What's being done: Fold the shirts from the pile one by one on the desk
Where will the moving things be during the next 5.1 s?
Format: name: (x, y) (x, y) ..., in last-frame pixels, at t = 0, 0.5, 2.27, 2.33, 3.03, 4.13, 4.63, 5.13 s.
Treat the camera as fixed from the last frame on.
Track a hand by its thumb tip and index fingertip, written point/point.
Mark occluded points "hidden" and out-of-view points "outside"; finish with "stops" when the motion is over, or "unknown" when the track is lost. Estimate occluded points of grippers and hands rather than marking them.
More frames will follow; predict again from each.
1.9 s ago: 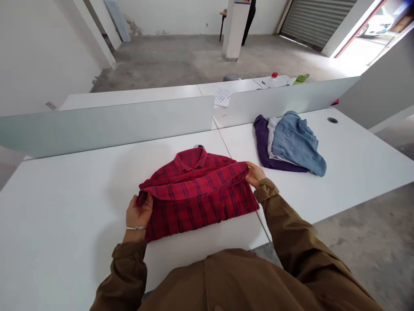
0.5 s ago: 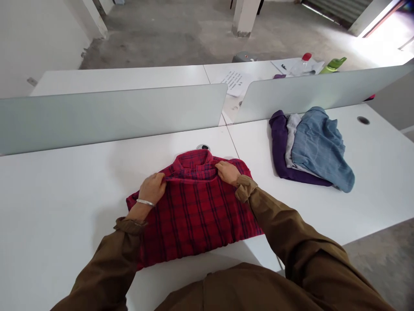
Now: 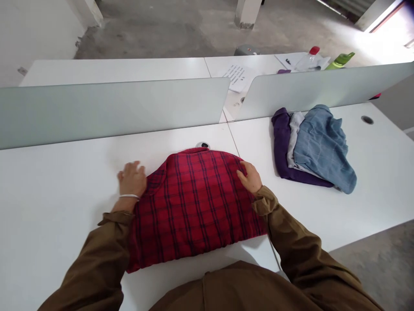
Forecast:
red plaid shirt: (197, 207) (197, 207) (173, 248) (173, 243) (178, 221) (181, 215) (179, 215) hidden
left hand: (143, 175)/(144, 169) (142, 182)/(143, 178) (193, 282)/(196, 263) (178, 280)/(179, 267) (168, 275)/(169, 258) (214, 257)/(211, 236) (203, 258)/(201, 246) unknown
right hand: (238, 171)/(238, 163) (251, 185)/(251, 177) (185, 195)/(188, 187) (167, 198)/(171, 191) (179, 234)/(175, 218) (205, 182)/(213, 172) unknown

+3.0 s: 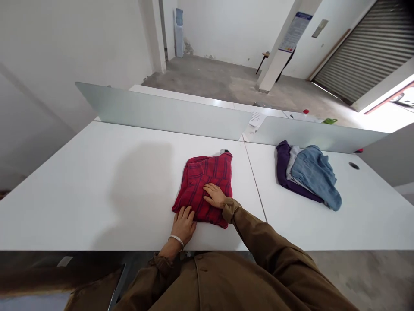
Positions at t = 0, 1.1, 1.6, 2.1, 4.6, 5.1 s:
red plaid shirt: (206, 187) (206, 188) (211, 180) (41, 233) hidden hidden
blue checked shirt: (315, 175) (315, 175) hidden hidden (325, 165) (310, 163)
left hand: (193, 220)/(195, 211) (225, 223)/(225, 209) (221, 212)/(219, 208) outside unknown
right hand: (204, 197)/(202, 188) (227, 170)/(232, 169) unknown

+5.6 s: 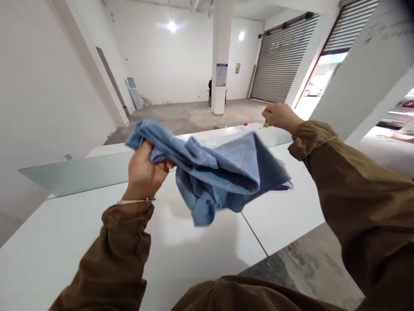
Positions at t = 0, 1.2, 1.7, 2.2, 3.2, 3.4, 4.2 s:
blue checked shirt: (217, 173) (212, 148) hidden hidden (220, 140) (213, 159) (201, 190)
left hand: (162, 141)/(173, 151) (178, 83)/(186, 95) (163, 113)/(177, 124) (200, 160)/(197, 156) (135, 129)/(138, 132) unknown
right hand: (264, 111)/(264, 117) (228, 152)/(234, 150) unknown

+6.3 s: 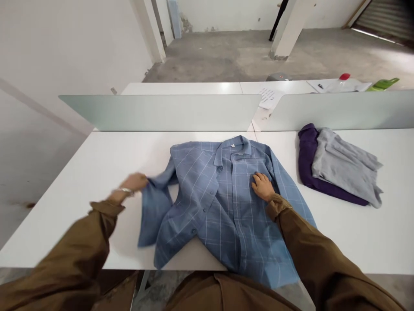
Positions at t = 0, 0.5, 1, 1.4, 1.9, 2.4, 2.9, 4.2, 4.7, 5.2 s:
blue checked shirt: (223, 206) (227, 203) (222, 203) (222, 201) (211, 226) (216, 202) (224, 205) (237, 203) (237, 188) (233, 184)
right hand: (253, 183)/(253, 177) (239, 224)/(234, 213) (209, 252)/(203, 239) (209, 235)/(206, 233) (193, 290)/(186, 279) (302, 254)/(310, 247) (310, 235)/(313, 239) (302, 167)/(298, 162) (251, 145)/(255, 143) (246, 142)/(249, 139)

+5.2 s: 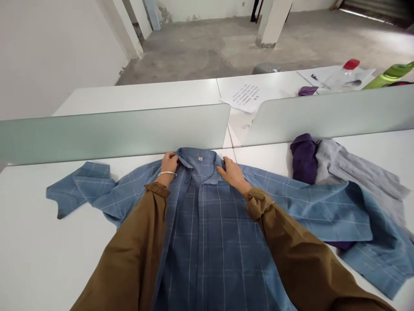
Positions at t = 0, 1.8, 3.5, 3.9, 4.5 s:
blue checked shirt: (201, 232) (200, 247) (203, 244) (204, 245) (209, 245)
left hand: (178, 156)/(178, 154) outside unknown
right hand: (218, 167)/(223, 159) (195, 159)/(190, 159) (193, 160)/(194, 161) (205, 177)/(205, 178) (204, 170)/(202, 166)

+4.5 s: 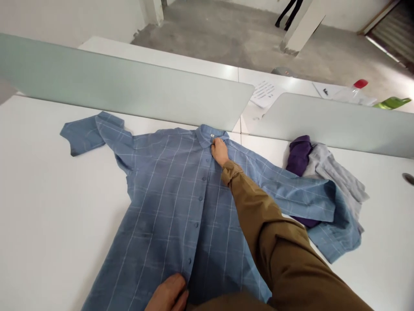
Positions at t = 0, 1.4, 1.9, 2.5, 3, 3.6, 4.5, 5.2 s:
blue checked shirt: (197, 216) (197, 197) (194, 207) (192, 202) (188, 202) (188, 202) (197, 210) (192, 207)
right hand: (214, 145)/(212, 142) outside outside outside outside (325, 273)/(327, 260) outside (267, 124)/(257, 133)

